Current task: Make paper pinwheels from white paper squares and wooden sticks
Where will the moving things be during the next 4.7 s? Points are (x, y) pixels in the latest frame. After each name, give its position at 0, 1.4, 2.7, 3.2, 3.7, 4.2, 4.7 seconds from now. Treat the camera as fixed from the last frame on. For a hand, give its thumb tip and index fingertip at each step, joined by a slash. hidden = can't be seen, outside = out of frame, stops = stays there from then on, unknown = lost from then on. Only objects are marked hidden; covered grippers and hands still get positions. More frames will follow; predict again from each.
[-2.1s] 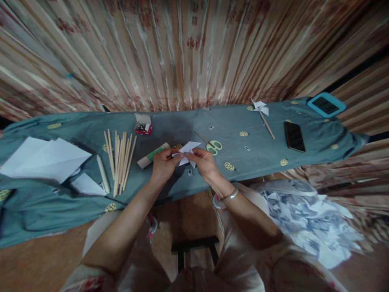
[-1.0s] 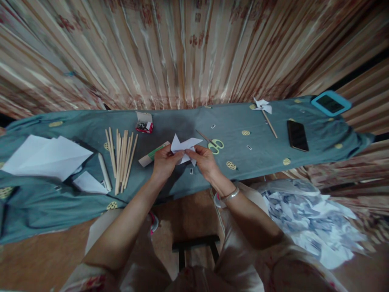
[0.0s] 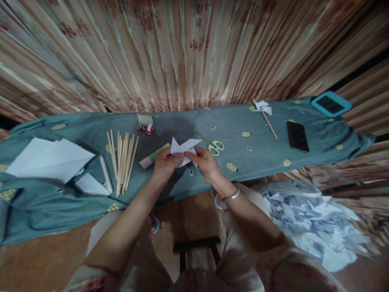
white paper pinwheel: (184, 150) (185, 148) (187, 154) (188, 171) (188, 175) stops
wooden stick: (132, 163) (126, 153) (142, 165) (177, 177) (177, 179) stops
left hand: (186, 155)/(183, 151) (143, 144)/(145, 142) (151, 149)/(150, 146) (186, 172)/(183, 168) (188, 174)/(187, 169) (187, 172)/(187, 171) (187, 172)/(185, 172)
right hand: (184, 153)/(186, 155) (186, 149)/(187, 152) (189, 154)/(190, 154) (191, 168)/(189, 169) (199, 172)/(191, 167) stops

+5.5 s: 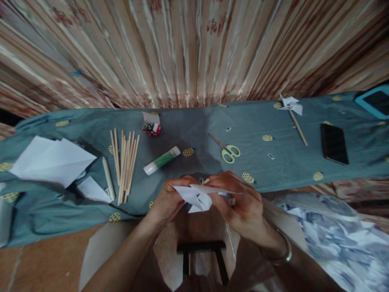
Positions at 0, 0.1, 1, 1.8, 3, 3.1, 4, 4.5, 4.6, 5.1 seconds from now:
white paper pinwheel: (198, 196) (199, 195) (200, 168) (199, 166) (204, 163) (203, 163) (202, 167) stops
wooden stick: (185, 203) (186, 202) (188, 203) (186, 203) (187, 176) stops
left hand: (202, 191)/(198, 195) (203, 193)/(199, 190) (202, 182)/(198, 175) (204, 186)/(197, 175) (197, 174)/(197, 171) stops
right hand: (211, 192)/(207, 190) (210, 189)/(208, 186) (201, 170)/(203, 170) (200, 169)/(202, 168) (207, 166)/(206, 165) (206, 168)/(205, 166) (203, 172)/(204, 170) stops

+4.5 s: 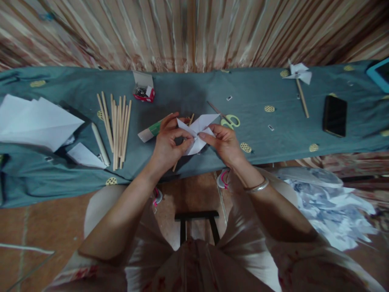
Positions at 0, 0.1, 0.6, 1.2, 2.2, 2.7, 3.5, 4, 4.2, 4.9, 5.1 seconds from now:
white paper pinwheel: (198, 133) (198, 133) (197, 134) (196, 135) (196, 137) (196, 134) (195, 132) (196, 128) (194, 129) (190, 131) (189, 129)
left hand: (193, 140)/(191, 140) (193, 141)/(191, 141) (192, 138)/(192, 139) (193, 138)/(191, 139) (192, 140)/(192, 141) (193, 138)/(192, 139) (194, 134)/(188, 129) (192, 133)/(182, 117) (194, 133)/(188, 124) stops
right hand: (197, 136)/(201, 136) (198, 135)/(201, 136) (199, 135)/(201, 137) (198, 137)/(198, 137) (196, 139)/(200, 142) (195, 137)/(199, 139) (197, 134)/(200, 136) (198, 130)/(201, 133) (196, 131)/(199, 135) (192, 133)/(194, 136) (190, 132)/(193, 134)

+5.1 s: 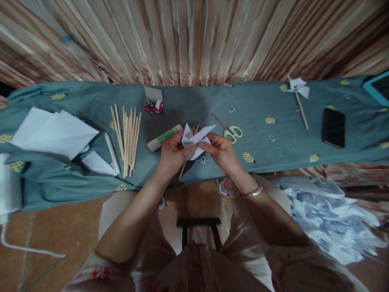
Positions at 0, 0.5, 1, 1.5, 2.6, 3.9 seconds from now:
left hand: (200, 147)/(195, 138) (198, 145)/(194, 138) (197, 142)/(192, 138) stops
right hand: (198, 144)/(200, 145) (196, 144)/(199, 142) (195, 142)/(203, 134) (198, 142)/(199, 141) (199, 146)/(202, 147) (216, 138)/(213, 135)

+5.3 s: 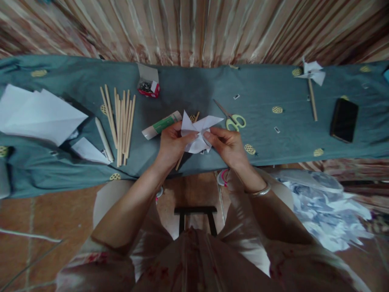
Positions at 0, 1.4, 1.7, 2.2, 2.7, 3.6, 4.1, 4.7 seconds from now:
left hand: (203, 134)/(198, 128) (205, 134)/(199, 130) (200, 133)/(195, 129) (195, 128)/(192, 124) (203, 135)/(200, 129) (204, 138)/(201, 133) (204, 139)/(202, 135) (203, 141)/(200, 137)
right hand: (203, 134)/(201, 141) (201, 133)/(202, 139) (206, 131)/(205, 132) (207, 142)/(203, 138) (205, 140)/(202, 138) (204, 141)/(204, 138) (202, 142)/(210, 132) (201, 143)/(210, 134)

